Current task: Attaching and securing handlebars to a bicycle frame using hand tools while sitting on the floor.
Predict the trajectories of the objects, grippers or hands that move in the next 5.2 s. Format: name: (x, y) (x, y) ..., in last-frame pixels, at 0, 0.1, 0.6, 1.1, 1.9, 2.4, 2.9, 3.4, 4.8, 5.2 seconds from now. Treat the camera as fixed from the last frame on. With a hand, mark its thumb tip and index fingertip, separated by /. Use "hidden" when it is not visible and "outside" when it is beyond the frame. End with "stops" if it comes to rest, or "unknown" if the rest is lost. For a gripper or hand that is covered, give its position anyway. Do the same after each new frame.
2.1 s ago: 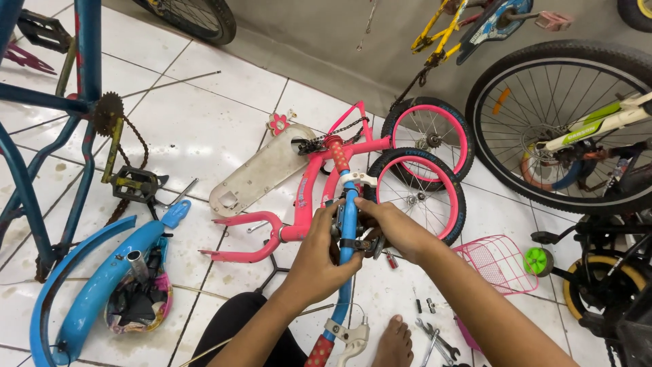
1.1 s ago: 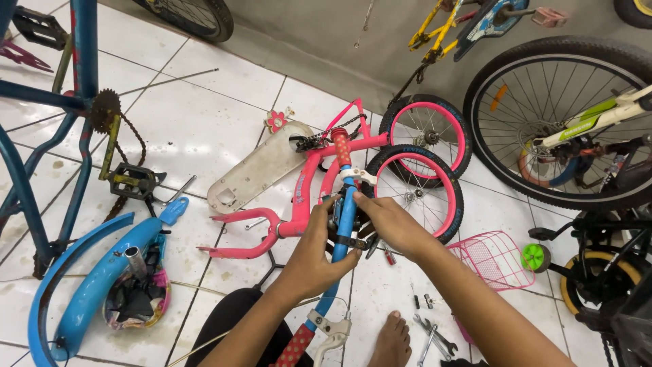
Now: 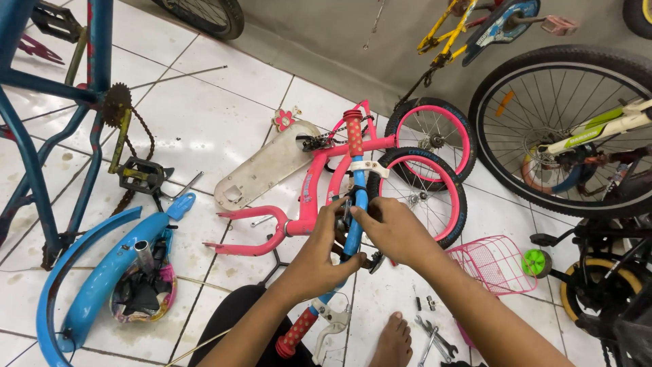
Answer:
blue handlebar with red grips: (354, 236) (353, 236) (361, 215) (361, 215) (361, 215) (359, 242) (351, 243) (347, 238) (347, 225) (348, 226)
small blue stem clamp cover: (180, 207) (180, 207) (180, 207) (182, 200) (199, 213) (359, 266) (385, 239) (376, 239) (383, 237) (385, 239)
long beige brake cable: (204, 345) (204, 345) (204, 345) (204, 345) (204, 345) (136, 330) (131, 256) (135, 269) (235, 298) (235, 298)
left hand: (363, 258)/(348, 199) (356, 248)/(345, 200) (260, 235)/(263, 213) (189, 274)/(186, 243) (242, 322)/(242, 317) (238, 288)/(240, 291) (246, 250)/(250, 244) (257, 268)/(265, 266) (348, 219)/(355, 186) (375, 233)/(367, 193)
right hand: (354, 209)/(363, 221) (354, 212)/(369, 219) (252, 245)/(254, 238) (197, 221)/(168, 205) (191, 205)/(187, 200) (332, 256)/(345, 259) (362, 237)/(372, 236) (356, 234)/(367, 238) (359, 236)/(365, 226) (363, 236)/(367, 226)

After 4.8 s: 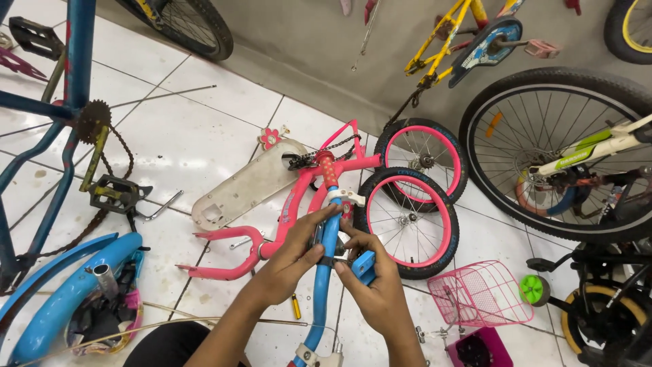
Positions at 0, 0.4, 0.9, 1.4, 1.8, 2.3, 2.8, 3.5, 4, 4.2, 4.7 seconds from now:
blue handlebar with red grips: (328, 250) (329, 251) (355, 273) (364, 274) (362, 281) (356, 283) (352, 284) (353, 278) stops
pink bicycle frame with fork: (290, 207) (292, 210) (303, 206) (297, 194) (293, 195) (289, 192) (289, 188) (284, 190) (284, 188) (283, 188) (284, 183)
small blue stem clamp cover: (364, 265) (365, 268) (390, 293) (387, 294) (385, 293) (379, 287) (377, 285) stops
left hand: (325, 246)/(334, 208) (352, 262)/(346, 217) (371, 280)/(367, 258) (379, 282)/(381, 259) (379, 285)/(377, 272) (372, 284)/(372, 267) (366, 287)/(368, 256) (329, 295)/(338, 267) (329, 280)/(332, 275) (331, 275)/(327, 277) (343, 264)/(342, 268)
right hand: (338, 263)/(345, 253) (342, 264)/(347, 252) (369, 290)/(373, 275) (375, 291)/(377, 276) (376, 295)/(377, 282) (366, 287)/(368, 279) (365, 287)/(366, 277) (366, 286)/(363, 272) stops

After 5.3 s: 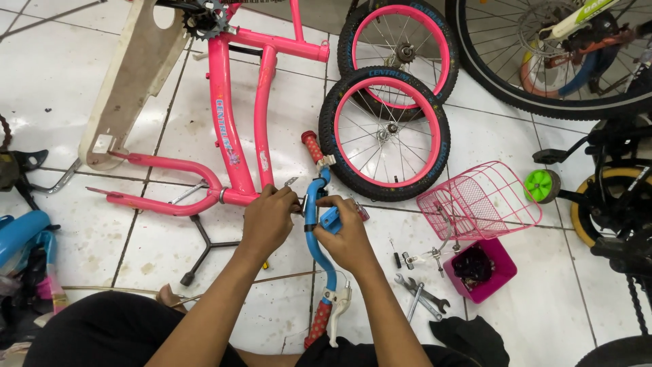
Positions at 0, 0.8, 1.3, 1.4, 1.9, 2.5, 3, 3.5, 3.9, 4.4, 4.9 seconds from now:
blue handlebar with red grips: (310, 216) (288, 212) (282, 208) (283, 203) (307, 197) (321, 184) (305, 205) (301, 205) (307, 208) (310, 207) (312, 210)
pink bicycle frame with fork: (222, 114) (213, 106) (208, 102) (208, 101) (211, 100) (214, 102) (222, 110) (223, 110) stops
small blue stem clamp cover: (330, 218) (320, 219) (307, 215) (303, 215) (333, 204) (339, 191) (314, 216) (312, 228) (329, 227) (330, 228) (337, 222)
left hand: (294, 207)/(294, 210) (268, 209)/(288, 195) (262, 201)/(279, 194) (263, 195)/(280, 193) (278, 190)/(290, 191) (281, 190)/(294, 190) (289, 203)/(301, 203) (290, 207)/(301, 205) (297, 226)/(308, 210) (309, 189)/(311, 195) (312, 211)/(308, 197)
right hand: (317, 228)/(316, 205) (294, 224)/(300, 194) (277, 223)/(293, 207) (278, 222)/(291, 209) (305, 206)/(319, 193) (318, 197)/(333, 185) (298, 218)/(314, 206) (297, 233)/(306, 215) (315, 236)/(311, 207) (316, 236)/(314, 211) (312, 226)/(317, 217)

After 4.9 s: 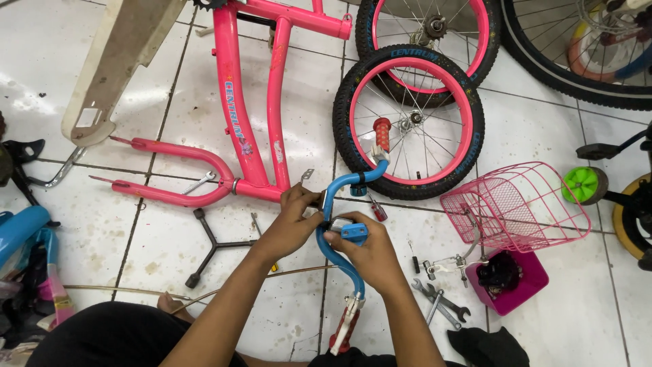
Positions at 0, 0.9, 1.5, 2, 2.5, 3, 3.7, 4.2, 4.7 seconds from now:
small blue stem clamp cover: (354, 232) (373, 237) (358, 215) (342, 211) (346, 208) (338, 209) (332, 205) stops
left hand: (325, 216)/(322, 198) (338, 224)/(323, 200) (338, 228)/(323, 201) (338, 229)/(325, 200) (340, 230)/(326, 201) (338, 228)/(326, 199) (337, 228)/(326, 201) (339, 230)/(327, 201) (320, 215)/(321, 200)
right hand: (326, 237)/(331, 225) (348, 242)/(348, 223) (350, 232)/(354, 203) (339, 224)/(342, 196) (341, 222)/(345, 194) (334, 222)/(337, 196) (336, 218)/(337, 195) (337, 206)/(337, 193) (326, 201)/(329, 191)

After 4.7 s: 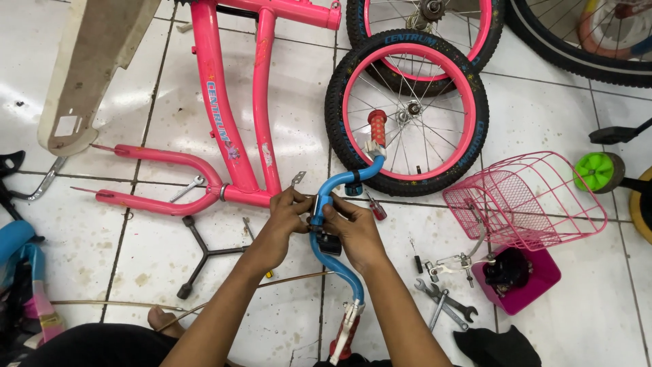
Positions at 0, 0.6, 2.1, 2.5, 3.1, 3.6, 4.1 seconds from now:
left hand: (311, 217)/(314, 201) (323, 216)/(322, 195) (338, 228)/(319, 209) (335, 226)/(318, 208) (333, 218)/(320, 206) (328, 221)/(321, 213) (327, 226)/(316, 221)
right hand: (316, 203)/(321, 191) (328, 202)/(325, 191) (318, 220)/(312, 207) (323, 222)/(324, 215) (324, 217)/(322, 215) (329, 215)/(317, 209) (367, 201)/(355, 192)

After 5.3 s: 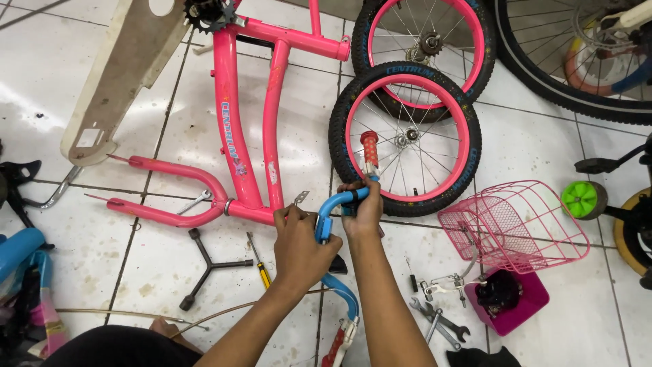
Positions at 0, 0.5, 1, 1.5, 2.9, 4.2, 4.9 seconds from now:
blue handlebar with red grips: (321, 230) (323, 228) (324, 232) (320, 232) (320, 231) (303, 232) (326, 256)
pink bicycle frame with fork: (228, 117) (234, 119) (240, 126) (246, 123) (247, 122) (228, 120) (270, 139)
small blue stem clamp cover: (326, 228) (329, 227) (331, 230) (330, 231) (328, 229) (307, 228) (331, 248)
left hand: (332, 242)/(322, 233) (333, 240)/(326, 239) (336, 242)/(327, 239) (336, 243)/(326, 231) (333, 241)/(318, 225) (309, 237)/(295, 213) (413, 307)/(423, 279)
right hand: (366, 176)/(361, 184) (375, 177)/(360, 185) (335, 223)/(324, 222) (314, 234)/(310, 225) (313, 238)/(312, 217) (307, 243)/(307, 215) (425, 295)/(417, 277)

